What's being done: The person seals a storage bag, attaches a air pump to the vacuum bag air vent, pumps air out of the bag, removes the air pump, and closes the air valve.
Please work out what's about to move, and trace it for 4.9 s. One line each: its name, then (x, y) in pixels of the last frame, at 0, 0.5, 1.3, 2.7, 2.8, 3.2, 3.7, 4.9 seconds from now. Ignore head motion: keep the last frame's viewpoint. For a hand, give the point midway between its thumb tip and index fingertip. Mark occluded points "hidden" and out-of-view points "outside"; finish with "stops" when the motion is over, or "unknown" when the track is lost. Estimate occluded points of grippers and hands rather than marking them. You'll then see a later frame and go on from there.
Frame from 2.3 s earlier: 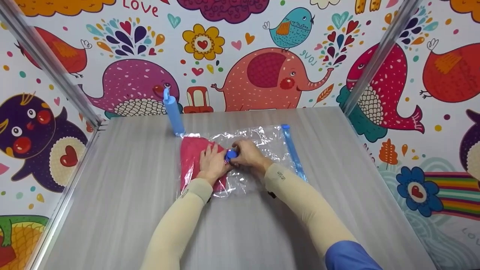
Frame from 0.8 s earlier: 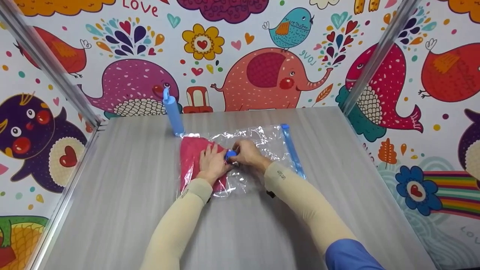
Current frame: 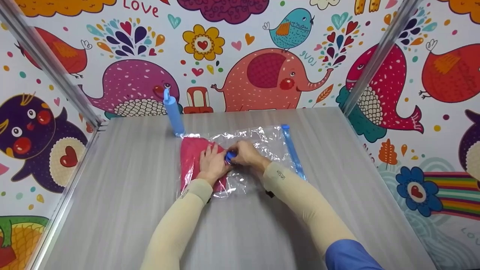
small round blue valve cap: (230, 155) (231, 154) (230, 155) (230, 154) (230, 155) (230, 154) (233, 153) (246, 146)
right hand: (229, 159) (231, 159) (229, 160) (230, 161) (229, 160) (230, 160) (232, 157) (243, 153)

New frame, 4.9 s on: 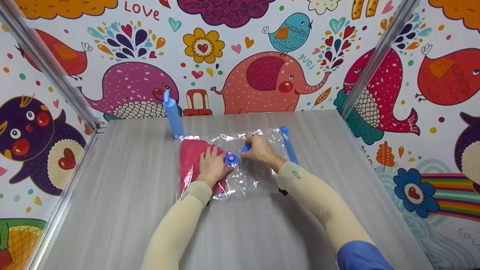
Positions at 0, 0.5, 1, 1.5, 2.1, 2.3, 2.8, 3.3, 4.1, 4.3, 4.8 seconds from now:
small round blue valve cap: (245, 149) (252, 146) (258, 145) (263, 143) (269, 143) (271, 143) (276, 143) (282, 142) (294, 142) (298, 143) (302, 145)
right hand: (243, 155) (250, 153) (255, 151) (260, 149) (267, 150) (268, 149) (274, 148) (280, 146) (293, 145) (296, 146) (301, 148)

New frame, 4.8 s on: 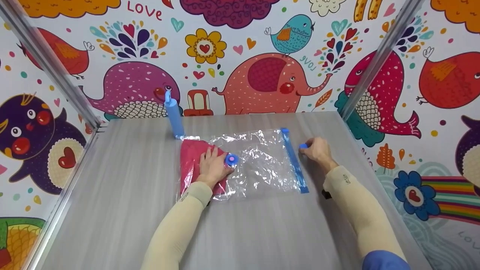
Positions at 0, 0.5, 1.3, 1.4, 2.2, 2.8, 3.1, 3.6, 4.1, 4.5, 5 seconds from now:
right hand: (301, 150) (305, 153) (305, 151) (306, 150) (294, 143) (281, 144) (273, 146) (261, 155) (261, 162) stops

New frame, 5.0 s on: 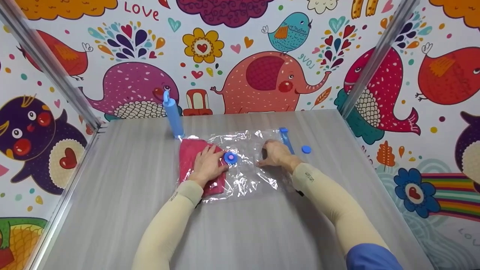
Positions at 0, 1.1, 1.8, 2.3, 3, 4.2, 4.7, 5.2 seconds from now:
blue hand air pump: (173, 117) (173, 117) (173, 117) (173, 117) (172, 112) (170, 110) (170, 109) (182, 109)
left hand: (226, 162) (200, 149) (181, 140) (174, 127) (169, 115) (168, 107) (168, 107) (181, 106)

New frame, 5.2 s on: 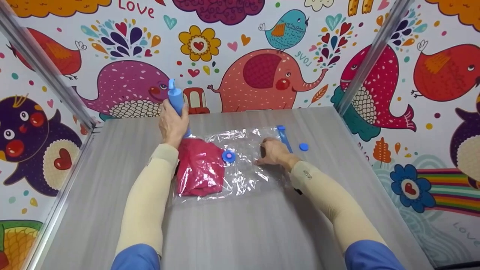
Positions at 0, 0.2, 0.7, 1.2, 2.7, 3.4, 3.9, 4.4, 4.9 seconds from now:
blue hand air pump: (179, 108) (185, 109) (194, 112) (202, 116) (230, 136) (234, 139) (231, 139) stops
left hand: (178, 105) (184, 106) (195, 108) (204, 112) (233, 132) (238, 136) (234, 138) (233, 142) (234, 145)
right hand: (258, 159) (258, 159) (259, 162) (259, 163) (260, 163) (259, 163) (259, 163) (259, 164) (251, 146)

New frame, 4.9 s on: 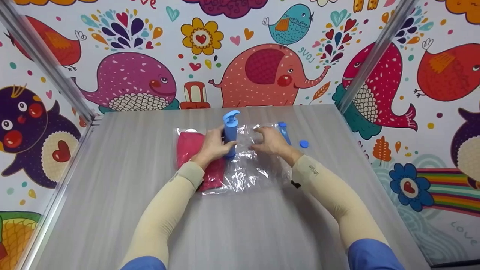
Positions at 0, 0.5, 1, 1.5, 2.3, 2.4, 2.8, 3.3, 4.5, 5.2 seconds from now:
right hand: (251, 142) (233, 130) (229, 129) stops

